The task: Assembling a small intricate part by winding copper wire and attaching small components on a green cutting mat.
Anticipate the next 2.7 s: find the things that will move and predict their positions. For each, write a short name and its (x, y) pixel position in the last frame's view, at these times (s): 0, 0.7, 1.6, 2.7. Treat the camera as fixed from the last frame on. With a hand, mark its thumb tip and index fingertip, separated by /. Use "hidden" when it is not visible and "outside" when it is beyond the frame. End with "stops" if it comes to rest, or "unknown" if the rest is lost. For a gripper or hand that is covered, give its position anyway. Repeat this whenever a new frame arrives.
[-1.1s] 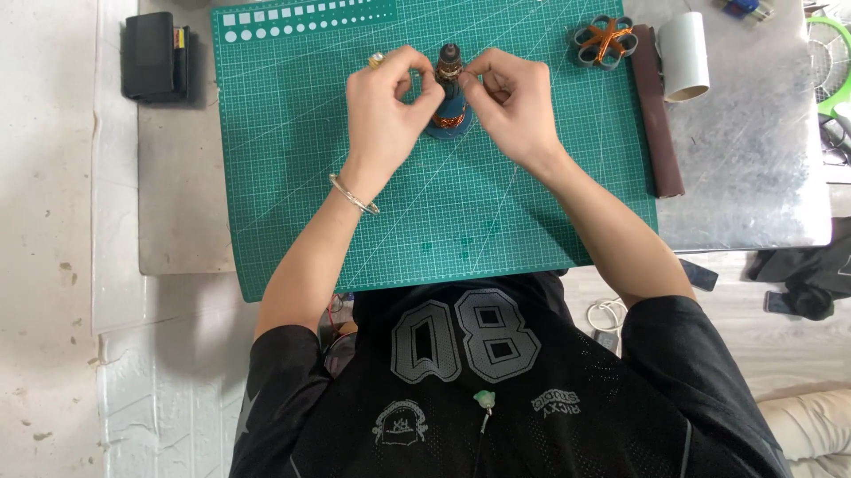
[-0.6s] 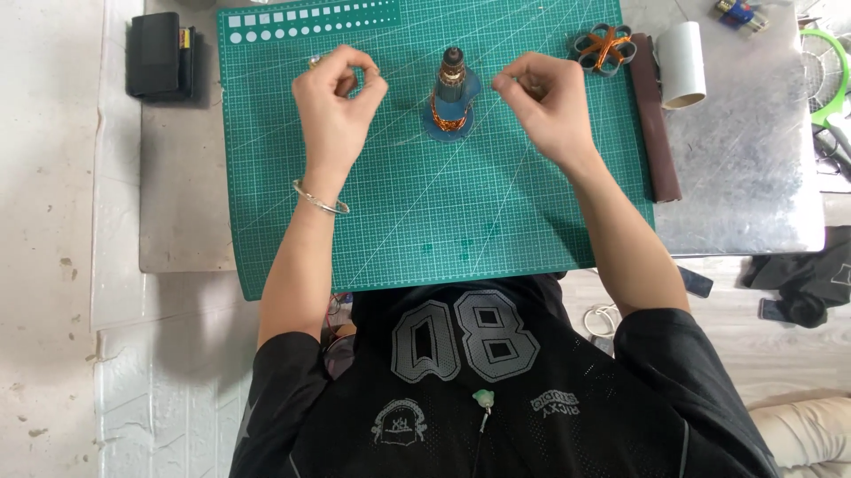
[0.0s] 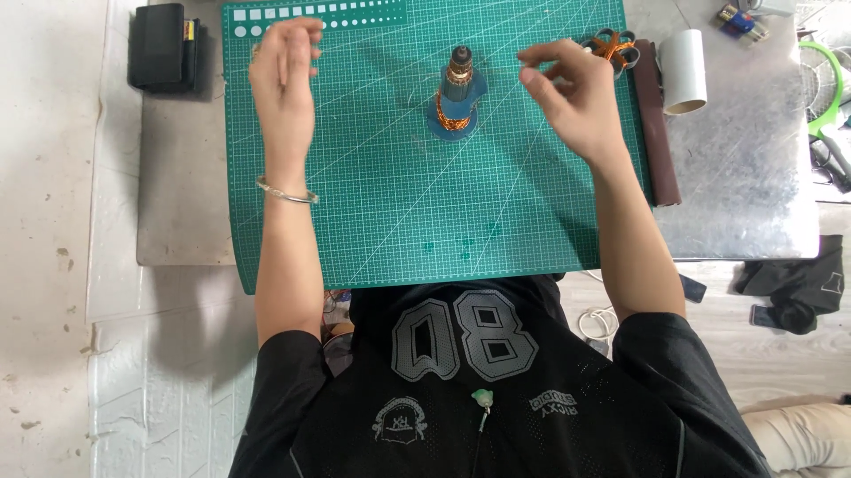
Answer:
thin copper wire: (495, 74) (479, 89) (478, 84) (524, 52)
left hand: (307, 36)/(327, 32) (432, 93)/(454, 101) (419, 78)/(434, 91) (373, 60)/(378, 45)
right hand: (524, 68)/(519, 62) (491, 90)/(491, 94) (492, 86)/(489, 91) (592, 29)/(580, 34)

